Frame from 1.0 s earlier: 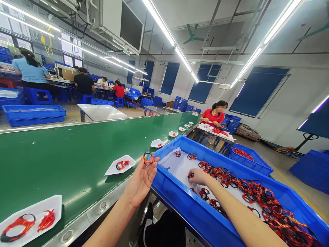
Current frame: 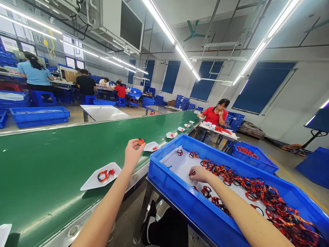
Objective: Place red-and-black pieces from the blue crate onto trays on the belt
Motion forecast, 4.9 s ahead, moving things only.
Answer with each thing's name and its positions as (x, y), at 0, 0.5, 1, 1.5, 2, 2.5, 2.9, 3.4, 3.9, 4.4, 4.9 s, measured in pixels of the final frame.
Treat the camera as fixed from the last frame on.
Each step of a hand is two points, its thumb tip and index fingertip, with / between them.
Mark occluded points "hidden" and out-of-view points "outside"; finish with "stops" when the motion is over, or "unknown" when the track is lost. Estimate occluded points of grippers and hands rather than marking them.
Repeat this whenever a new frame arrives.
red-and-black ring piece: (140, 142) (133, 152) (114, 177) stops
red-and-black ring piece: (192, 173) (186, 157) (180, 160) (175, 158) (161, 165) (152, 170) (152, 173) (144, 156) (148, 148) (96, 177) (96, 177)
red-and-black ring piece: hidden hidden hidden hidden hidden hidden hidden hidden hidden (185, 162) (167, 154)
left hand: (146, 144)/(140, 141) (169, 150)/(168, 142) (184, 162)/(183, 158) (175, 150)/(174, 155) (156, 164)/(161, 158) (149, 166)/(154, 160) (148, 169)/(154, 162) (141, 152)/(144, 148) (151, 138)/(150, 137) (188, 171)/(191, 159) (166, 154)/(166, 149)
right hand: (192, 179)/(190, 175) (183, 154)/(178, 157) (181, 151)/(178, 152) (189, 184)/(192, 180) (186, 181)/(185, 181) (184, 183)/(186, 182) (186, 184)/(185, 183) (186, 183)/(185, 182) (187, 172)/(186, 173) (186, 149)/(179, 150) (183, 182)/(184, 178)

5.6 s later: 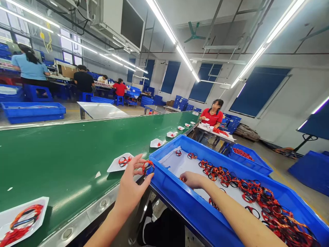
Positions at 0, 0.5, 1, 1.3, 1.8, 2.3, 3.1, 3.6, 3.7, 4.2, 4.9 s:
red-and-black ring piece: (148, 168) (143, 167) (142, 167) (140, 167) (142, 153) (112, 165) stops
red-and-black ring piece: (183, 179) (183, 180) (183, 180) (183, 180) (180, 167) (176, 160) (161, 162) (145, 162) (145, 162) (144, 163) (141, 159)
left hand: (153, 175)/(142, 155) (146, 173)/(139, 155) (145, 172)/(140, 157) (144, 173)/(138, 156) (147, 152)/(141, 142) (172, 167)/(174, 152) (161, 162)/(162, 153) (144, 158)/(150, 159) (144, 159)/(149, 162) (143, 160)/(150, 159) (162, 154)/(161, 147)
right hand: (183, 187)/(181, 187) (182, 189)/(182, 188) (182, 188)/(182, 188) (182, 188)/(182, 188) (178, 170)/(179, 172) (172, 165)/(173, 167) (171, 186)/(164, 179) (174, 184)/(170, 181) (175, 183)/(170, 182) (174, 186)/(170, 184) (176, 162)/(174, 163)

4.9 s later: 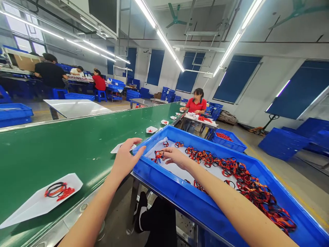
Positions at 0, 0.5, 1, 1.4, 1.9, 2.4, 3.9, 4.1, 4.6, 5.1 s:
red-and-black ring piece: (159, 155) (148, 145) (131, 152) (130, 157) (125, 166) (131, 163) (115, 153) stops
red-and-black ring piece: hidden hidden hidden hidden hidden hidden (158, 154) (157, 155) (150, 146) (147, 144)
left hand: (143, 148)/(142, 141) (147, 149)/(147, 145) (129, 152)/(132, 159) (126, 155)/(128, 166) (119, 157)/(123, 172) (130, 166)/(130, 174) (159, 161)/(158, 144) (162, 160)/(163, 147) (152, 147)/(152, 144) (148, 143)/(149, 139)
right hand: (160, 154)/(159, 155) (159, 151)/(156, 151) (158, 173)/(152, 169) (159, 172)/(154, 170) (159, 172)/(155, 170) (160, 172)/(155, 170) (158, 154)/(155, 155) (158, 155)/(155, 156) (157, 151)/(155, 154) (154, 155)/(153, 150)

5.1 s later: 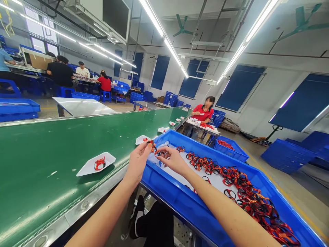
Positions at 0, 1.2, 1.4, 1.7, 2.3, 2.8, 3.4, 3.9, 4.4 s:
red-and-black ring piece: (151, 146) (138, 159) (137, 158) (136, 158) (124, 153) stops
red-and-black ring piece: (161, 155) (158, 162) (158, 162) (157, 163) (157, 157) (158, 155) (148, 155) (144, 154) (132, 151)
left hand: (152, 145)/(153, 141) (143, 163)/(132, 146) (141, 164)/(130, 147) (140, 164)/(129, 148) (133, 149)/(130, 139) (159, 161)/(160, 151) (151, 161)/(149, 151) (149, 161)/(146, 150) (131, 152)/(142, 151)
right hand: (157, 157)/(156, 152) (160, 167)/(156, 164) (160, 167)/(156, 164) (160, 167)/(155, 164) (158, 159)/(156, 155) (163, 152)/(157, 151) (168, 184)/(165, 185) stops

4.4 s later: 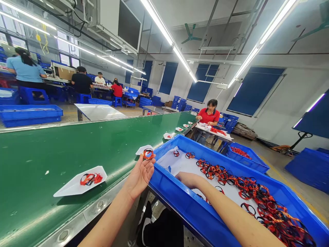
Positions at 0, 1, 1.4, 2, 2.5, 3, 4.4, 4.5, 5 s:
red-and-black ring piece: (149, 155) (142, 158) (142, 158) (142, 158) (142, 158) (142, 158) (142, 158) (142, 158) hidden
red-and-black ring piece: hidden (174, 166) (172, 161) (158, 156) (149, 160) (149, 160) (138, 153) stops
red-and-black ring piece: hidden hidden hidden (180, 158) (177, 166) (176, 167) (175, 161) (175, 161) (172, 159)
left hand: (143, 156)/(154, 156) (167, 159)/(166, 150) (175, 166)/(175, 156) (156, 152)/(158, 149) (144, 157)/(150, 158) (145, 160)/(149, 156) (179, 167)/(178, 156) (178, 167)/(178, 157) (174, 164)/(174, 155)
right hand: (179, 190)/(176, 191) (175, 156)/(172, 156) (178, 151)/(175, 152) (177, 153)/(177, 155) (172, 161)/(173, 163) (171, 163)/(172, 165) (175, 156)/(171, 156) stops

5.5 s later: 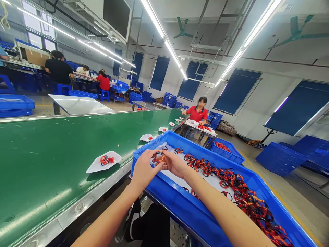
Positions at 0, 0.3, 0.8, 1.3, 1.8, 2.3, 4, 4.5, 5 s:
red-and-black ring piece: (158, 157) (159, 159) (149, 145) (132, 144) stops
bunch of red-and-black ring pieces: hidden hidden hidden hidden hidden (185, 161) outside outside outside
red-and-black ring piece: hidden hidden hidden hidden hidden hidden hidden (77, 186) (87, 189)
left hand: (162, 162)/(162, 151) (163, 163)/(163, 153) (153, 146)/(150, 139) (142, 133)/(138, 132) (168, 158)/(165, 156) (164, 156)/(162, 155) unknown
right hand: (162, 150)/(155, 153) (163, 153)/(156, 153) (165, 154)/(162, 153) (175, 159)/(172, 159) (211, 160)/(215, 159) (182, 160)/(185, 156) outside (84, 169)/(71, 180) (94, 181)/(82, 178)

